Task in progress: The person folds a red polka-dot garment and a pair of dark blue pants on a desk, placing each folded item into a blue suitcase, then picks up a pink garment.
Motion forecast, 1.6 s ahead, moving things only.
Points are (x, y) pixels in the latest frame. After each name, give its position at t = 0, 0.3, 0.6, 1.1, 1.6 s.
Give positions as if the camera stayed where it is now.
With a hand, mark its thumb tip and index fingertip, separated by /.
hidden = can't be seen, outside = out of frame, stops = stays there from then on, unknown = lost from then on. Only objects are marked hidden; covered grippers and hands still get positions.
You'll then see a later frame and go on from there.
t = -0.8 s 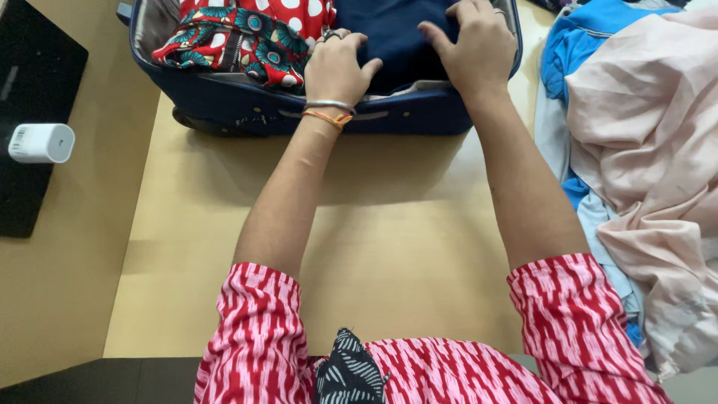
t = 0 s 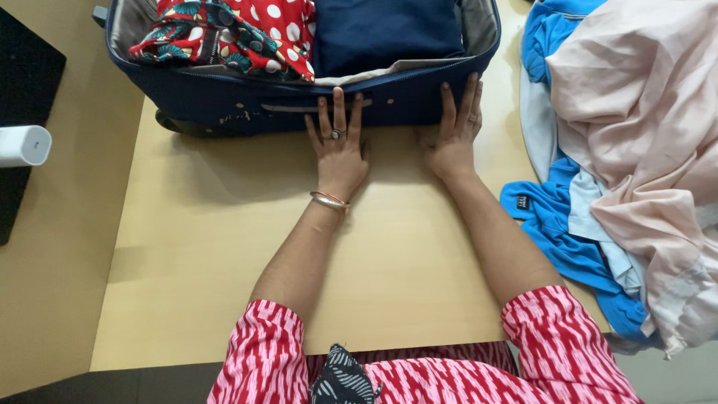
pale pink garment: (645, 146) (645, 146) (645, 146) (657, 157) (515, 185)
left hand: (365, 137)/(356, 94) (382, 146)/(373, 100) (397, 159)/(403, 113) (403, 168)/(400, 113) (361, 160)/(358, 127)
right hand: (420, 132)/(448, 84) (411, 134)/(454, 81) (464, 104)/(493, 75) (613, 95)/(626, 85) (381, 166)/(392, 116)

